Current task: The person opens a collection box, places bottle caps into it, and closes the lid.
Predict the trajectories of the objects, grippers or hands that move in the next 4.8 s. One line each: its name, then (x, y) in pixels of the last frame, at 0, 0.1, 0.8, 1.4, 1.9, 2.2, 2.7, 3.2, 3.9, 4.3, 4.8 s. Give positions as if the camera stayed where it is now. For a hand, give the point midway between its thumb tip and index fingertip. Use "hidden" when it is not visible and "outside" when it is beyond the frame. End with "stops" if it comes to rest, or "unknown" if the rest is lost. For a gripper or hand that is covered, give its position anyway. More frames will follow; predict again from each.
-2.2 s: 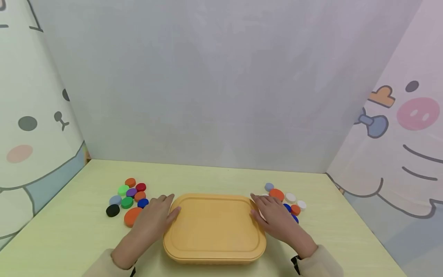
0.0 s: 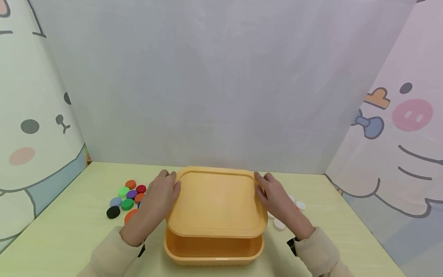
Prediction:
yellow plastic box lid: (217, 202) (217, 197) (216, 169) (215, 166) (215, 172) (215, 175) (215, 181) (215, 184) stops
left hand: (176, 184) (176, 179) (177, 151) (179, 156) (181, 168) (182, 174) (182, 186) (181, 192) (180, 200) (180, 200) (177, 191)
right hand: (256, 181) (256, 176) (256, 152) (253, 155) (250, 168) (250, 176) (247, 189) (245, 196) (244, 202) (244, 202) (253, 198)

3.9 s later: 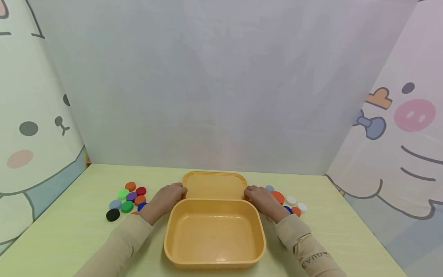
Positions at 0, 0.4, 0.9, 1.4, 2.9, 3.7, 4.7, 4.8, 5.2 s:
small white bottle cap: (272, 216) (272, 216) (272, 216) (272, 216) (272, 214) (271, 213) (251, 206) (248, 209) (239, 219)
left hand: (180, 202) (180, 202) (178, 193) (176, 199) (176, 217) stops
right hand: (245, 204) (245, 204) (255, 199) (269, 205) (274, 220) (273, 218) (253, 211) (249, 213) (240, 224)

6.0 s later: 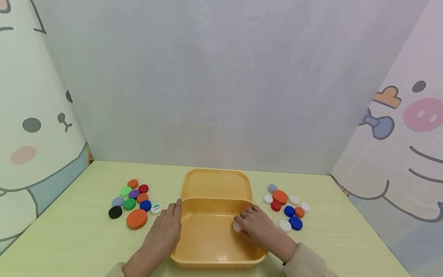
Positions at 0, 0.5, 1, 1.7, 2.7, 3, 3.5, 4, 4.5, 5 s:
wide white bottle cap: (284, 225) (284, 225) hidden hidden (285, 225) (284, 225) (282, 223) (277, 210) (258, 210) (241, 226)
right hand: (238, 231) (239, 232) (242, 220) (272, 213) (286, 230) (285, 231) (284, 228) (277, 216) (259, 215) (244, 232)

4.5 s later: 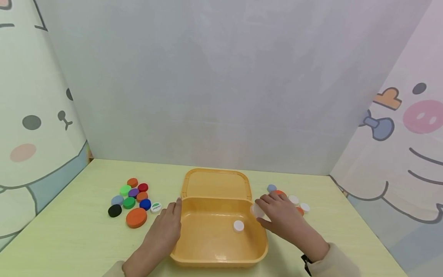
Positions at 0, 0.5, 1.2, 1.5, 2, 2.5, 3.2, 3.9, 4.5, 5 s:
wide white bottle cap: (258, 210) (240, 225) (238, 235) (238, 238) stops
right hand: (259, 215) (244, 232) (238, 243) (237, 246) (238, 245) (242, 233) (265, 206) (277, 208) stops

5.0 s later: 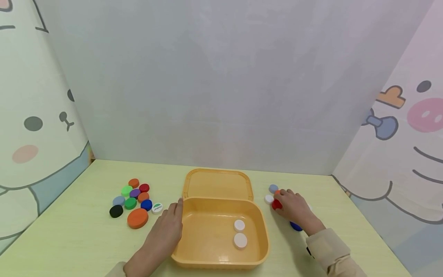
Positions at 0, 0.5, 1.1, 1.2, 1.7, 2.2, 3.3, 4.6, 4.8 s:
red bottle cap: (276, 204) (269, 198) (248, 204) (244, 208) (231, 224) (228, 231) stops
right hand: (278, 208) (271, 203) (250, 209) (244, 215) (231, 230) (228, 236) (239, 219) (268, 200) (269, 201)

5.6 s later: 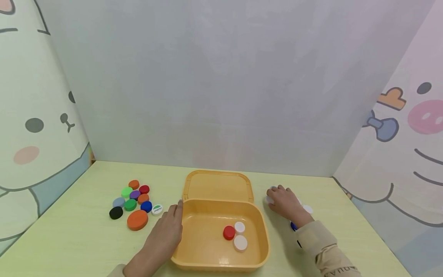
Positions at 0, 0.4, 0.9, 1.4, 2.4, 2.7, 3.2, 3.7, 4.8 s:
small white bottle cap: (269, 200) (267, 197) (258, 200) (240, 219) (227, 247) stops
right hand: (270, 203) (267, 202) (260, 204) (241, 225) (226, 252) (226, 251) (230, 244) (248, 222) (297, 230)

